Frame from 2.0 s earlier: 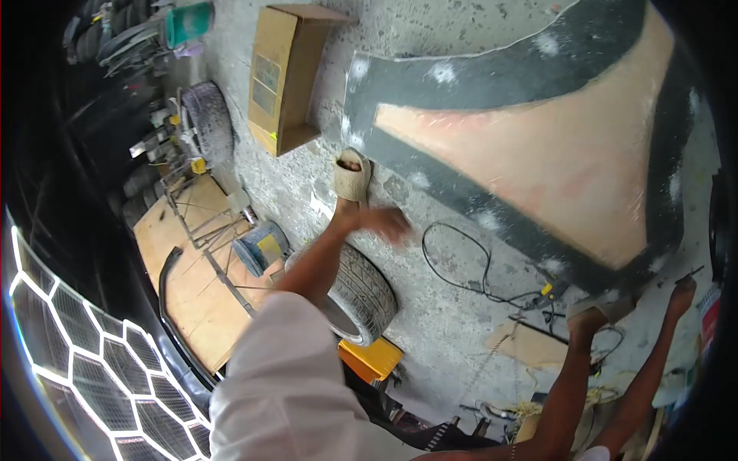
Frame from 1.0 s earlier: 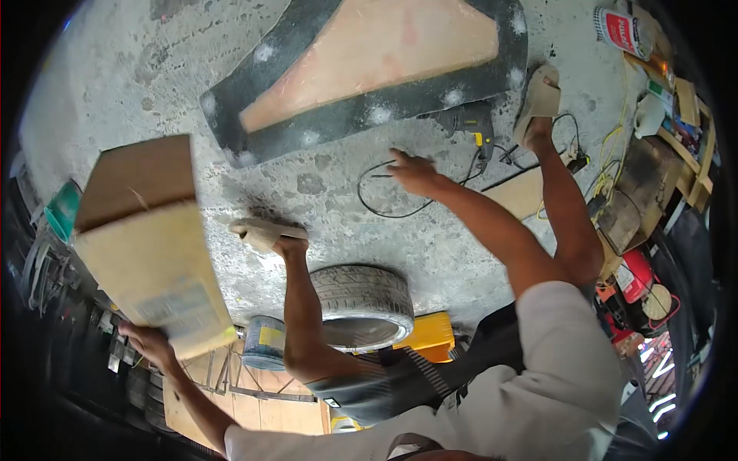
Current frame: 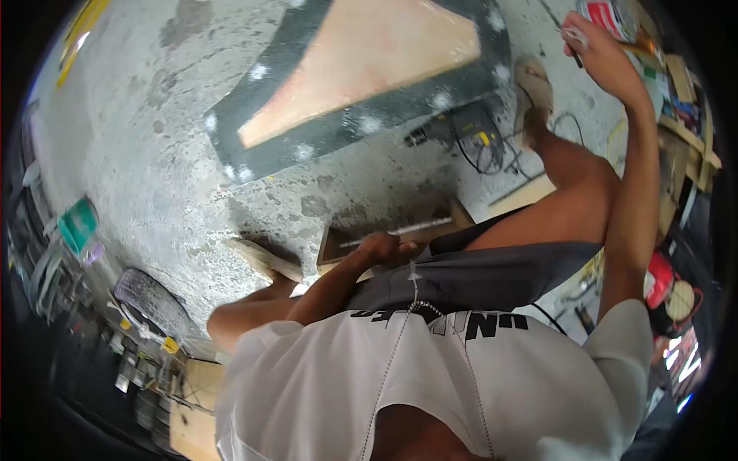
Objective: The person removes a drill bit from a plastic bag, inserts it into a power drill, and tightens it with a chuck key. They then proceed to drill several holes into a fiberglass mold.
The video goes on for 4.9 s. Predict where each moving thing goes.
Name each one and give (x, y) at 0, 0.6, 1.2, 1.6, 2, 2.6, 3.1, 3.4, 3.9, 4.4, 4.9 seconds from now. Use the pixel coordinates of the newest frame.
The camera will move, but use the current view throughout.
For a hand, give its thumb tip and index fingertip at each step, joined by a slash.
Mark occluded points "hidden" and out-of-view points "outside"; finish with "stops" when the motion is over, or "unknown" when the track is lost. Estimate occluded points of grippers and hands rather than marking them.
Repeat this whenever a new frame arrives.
small clear plastic bag: (575, 38) (591, 119) (531, 131) (399, 103) (402, 148) (339, 95) (337, 89) (337, 89) (337, 89) (328, 80) (408, 184)
long dark drill bit: (562, 32) (545, 56) (486, 73) (379, 80) (374, 102) stops
dull steel drill bit: hidden hidden hidden hidden (388, 119) (440, 120) (418, 143) (397, 155) (398, 157) (423, 123) (472, 142)
left hand: (411, 247)/(394, 250) (386, 237)/(363, 245) (421, 239)/(402, 248) (358, 199)/(349, 197) (397, 157)/(399, 140) (338, 104)/(322, 89) (412, 142)/(417, 137) (388, 149)/(397, 145) (383, 149)/(390, 140) (320, 96)/(306, 96) (370, 178)/(357, 170)
right hand: (565, 39)/(567, 39) (577, 134)/(576, 79) (511, 134)/(508, 126) (388, 108)/(398, 102) (400, 127)/(394, 124) (445, 124)/(437, 115) (425, 149)/(422, 141) (417, 170)/(409, 156) (416, 176)/(409, 157) (427, 145)/(423, 126) (455, 179)/(453, 170)

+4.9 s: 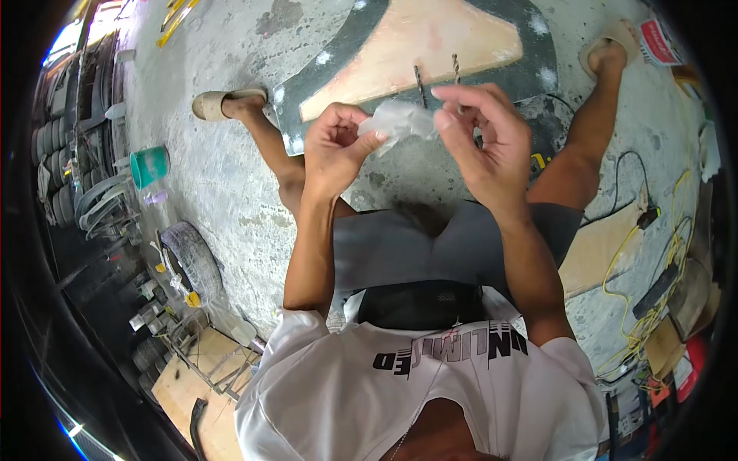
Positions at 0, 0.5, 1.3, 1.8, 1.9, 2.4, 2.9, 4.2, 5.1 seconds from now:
small clear plastic bag: (398, 121) (385, 166) (353, 111) (364, 83) (364, 83) (380, 75) (375, 81) stops
dull steel drill bit: (457, 76) (404, 116) (495, 74) (446, 90) (443, 102) (417, 62) (416, 58) (393, 183) (400, 178)
shiny silver drill bit: hidden (415, 156) (468, 117) (430, 136) (389, 140) (347, 70) (330, 75) (312, 172) (313, 174)
left hand: (381, 133)/(368, 121) (371, 162)/(358, 160) (350, 125)/(347, 109) (415, 154)/(425, 139) (390, 141)/(401, 143) (371, 89)/(352, 91) (344, 88)/(345, 97) (302, 177)/(303, 162) (312, 175)/(309, 164)
right hand: (444, 117)/(438, 104) (410, 173)/(404, 149) (515, 116)/(499, 95) (453, 130)/(444, 107) (443, 127)/(440, 106) (427, 56)/(424, 53) (424, 61)/(425, 56) (376, 192)/(391, 166) (378, 189)/(388, 164)

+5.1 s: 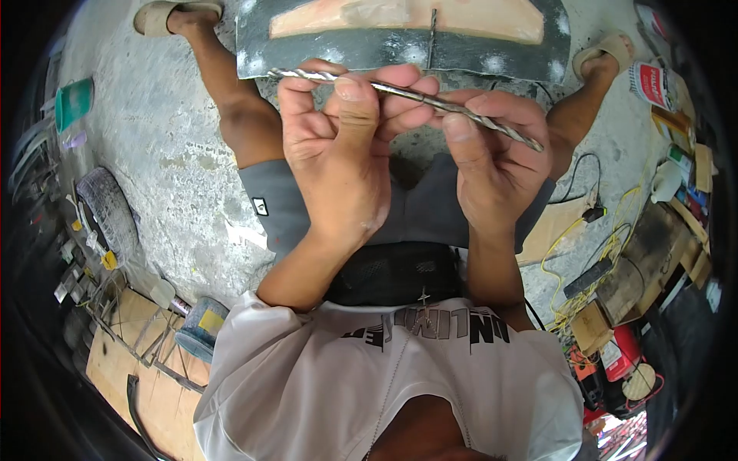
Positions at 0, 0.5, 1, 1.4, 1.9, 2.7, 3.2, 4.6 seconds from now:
small clear plastic bag: (376, 13) (376, 13) (376, 13) (376, 13) (376, 13) (376, 13) (376, 13) (399, 17)
dull steel drill bit: (489, 123) (480, 107) (493, 124) (485, 120) (486, 119) (477, 112) (482, 121) hidden
shiny silver drill bit: (346, 82) (317, 50) (230, 50) (223, 53) (280, 41) hidden hidden hidden
left hand: (351, 82)/(338, 67) (311, 49)/(312, 41) (229, 56)/(235, 41) (223, 60)/(228, 49) (273, 58)/(279, 56) (290, 62)/(291, 63) (303, 60)/(310, 52) (384, 18)/(374, 14)
right hand: (449, 129)/(474, 100) (463, 108)/(471, 92) (481, 122)/(486, 116) (474, 120)/(478, 115) (478, 116)/(479, 112) (468, 106)/(473, 106) (476, 120)/(481, 116) (420, 5)/(424, 3)

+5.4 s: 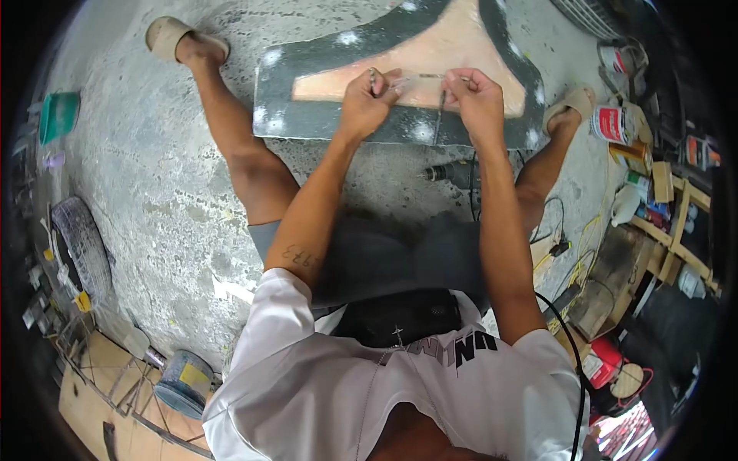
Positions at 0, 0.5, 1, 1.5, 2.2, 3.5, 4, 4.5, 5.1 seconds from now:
small clear plastic bag: (409, 86) (405, 89) (411, 69) (414, 92) (402, 87) stops
dull steel drill bit: (436, 76) (425, 83) stops
shiny silver drill bit: (372, 80) (373, 80) (381, 63) (377, 80) (373, 102) stops
grey and yellow corded power drill: (464, 174) (464, 174) (464, 174) (460, 173) (432, 183) hidden (332, 234) (385, 244) (394, 207)
black T-handle chuck key: hidden hidden hidden hidden (579, 248) (579, 248) (579, 248) (579, 248) (544, 215)
short silver drill bit: hidden hidden hidden hidden hidden hidden (506, 16) (695, 279) (676, 167)
left hand: (400, 91)/(379, 92) (404, 93)/(384, 93) (413, 67)/(389, 79) (403, 95)/(392, 93) (379, 120)/(353, 98) unknown
right hand: (443, 77)/(441, 77) (431, 82)/(434, 81) (436, 72)/(440, 53) (478, 185)/(477, 171) (459, 209)/(471, 176) unknown

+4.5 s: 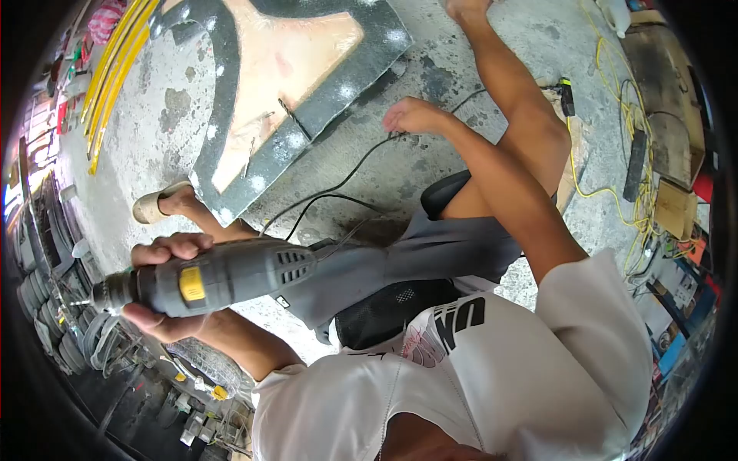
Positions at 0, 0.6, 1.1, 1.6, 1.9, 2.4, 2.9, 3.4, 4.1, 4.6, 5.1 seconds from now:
grey and yellow corded power drill: (219, 279) (224, 242) (222, 316) (206, 304) (174, 296) (328, 165) (337, 147) (345, 132) (343, 131) (346, 146) (329, 168)
black T-handle chuck key: (398, 133) (384, 126) (281, 148) outside hidden outside outside outside (337, 10) (313, 79) (213, 112)
short silver drill bit: (78, 303) (75, 219) (45, 280) (31, 206) hidden (244, 61) (300, 50) (320, 40) (332, 45) (346, 65) (292, 62)
left hand: (124, 319)/(157, 254) (131, 258)/(196, 198) (115, 368)/(161, 330) (109, 361)/(231, 335) (68, 324)/(136, 269) (336, 155)/(336, 128) (358, 111)/(347, 122) (363, 100)/(349, 107) (364, 99)/(339, 105) (373, 127)/(350, 117) (349, 152)/(356, 133)
right hand: (398, 126)/(389, 124) (389, 125)/(380, 122) (324, 156)/(310, 151) (349, 77)/(340, 67) (381, 34)/(381, 22) (352, 67)/(368, 58) (348, 62)/(371, 48) (361, 39)/(374, 42) (360, 46)/(377, 56) (354, 61)/(373, 70) (330, 75)/(338, 67)

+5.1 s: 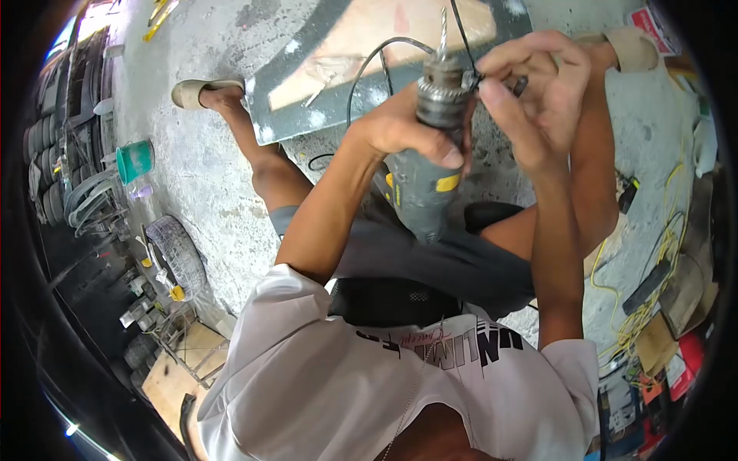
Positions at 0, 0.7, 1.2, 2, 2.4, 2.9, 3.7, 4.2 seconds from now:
grey and yellow corded power drill: (431, 161) (339, 203) (277, 203) (291, 199) (224, 205) (229, 188) (268, 199) (290, 180)
black T-handle chuck key: (498, 83) (358, 145) (275, 150) (247, 185) (237, 199) (341, 168) (161, 204) (151, 211)
short silver drill bit: (444, 30) (350, 86) (265, 121) (280, 153) (233, 148) (192, 145) (254, 124) (289, 119)
left hand: (456, 156)/(467, 138) (351, 205)/(375, 182) (263, 194)/(306, 176) (301, 201)/(306, 180) (195, 199)/(228, 175) (192, 185)/(223, 156) (242, 173)/(295, 139) (295, 165)/(298, 138)
right hand: (489, 74)/(503, 73) (409, 156)/(388, 71) (326, 158)/(296, 151) (265, 179)/(263, 159) (389, 151)/(394, 143) (382, 168)/(385, 159) (267, 148)/(279, 146) (286, 148)/(295, 142)

